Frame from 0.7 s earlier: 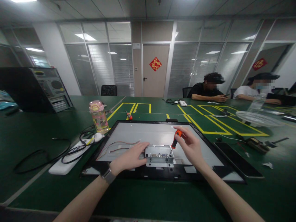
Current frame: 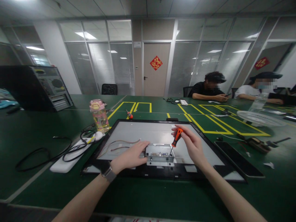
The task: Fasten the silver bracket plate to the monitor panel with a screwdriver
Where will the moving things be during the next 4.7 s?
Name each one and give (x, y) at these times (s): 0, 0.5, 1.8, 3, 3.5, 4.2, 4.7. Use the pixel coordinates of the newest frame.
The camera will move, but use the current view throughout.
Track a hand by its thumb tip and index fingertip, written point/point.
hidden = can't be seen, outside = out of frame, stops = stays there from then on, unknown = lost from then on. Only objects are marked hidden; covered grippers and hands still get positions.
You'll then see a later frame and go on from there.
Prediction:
orange and black screwdriver: (175, 142) (176, 142) (173, 139) (166, 144) (167, 144) (166, 145) (157, 142)
left hand: (147, 159)/(151, 144) (148, 158)/(152, 144) (147, 159)/(151, 143) (150, 158)/(151, 143) (153, 158)/(152, 144) (150, 154)/(153, 144) (149, 149)/(153, 144)
right hand: (181, 132)/(176, 127) (178, 134)/(175, 129) (179, 131)/(181, 126) (169, 140)/(171, 133) (170, 139)/(172, 132) (169, 140)/(170, 132) (160, 137)/(156, 130)

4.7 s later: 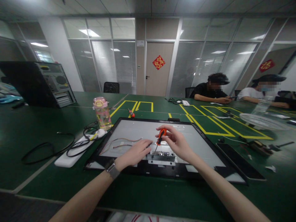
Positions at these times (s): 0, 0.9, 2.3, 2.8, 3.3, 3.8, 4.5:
right hand: (163, 136)/(159, 129) (165, 133)/(162, 129) (172, 131)/(167, 130) (171, 133)/(168, 131) (171, 133)/(166, 129) (165, 140)/(164, 132) (171, 134)/(166, 126)

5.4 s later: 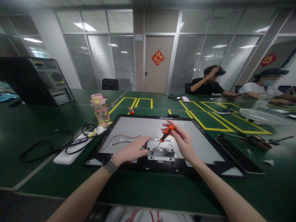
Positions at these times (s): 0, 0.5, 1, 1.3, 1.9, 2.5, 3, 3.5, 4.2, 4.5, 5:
left hand: (147, 151)/(151, 138) (147, 153)/(151, 138) (148, 153)/(152, 139) (148, 153)/(152, 139) (148, 153)/(152, 139) (148, 153)/(152, 139) (148, 153)/(152, 139) (148, 153)/(152, 139) (148, 153)/(152, 139) (148, 153)/(152, 139) (151, 156)/(152, 139)
right hand: (173, 130)/(167, 122) (172, 131)/(168, 121) (171, 131)/(167, 121) (168, 133)/(165, 126) (172, 130)/(167, 123) (173, 130)/(167, 122) (172, 130)/(166, 126) (170, 130)/(169, 129) (170, 130)/(167, 125) (169, 131)/(167, 128) (170, 130)/(167, 125)

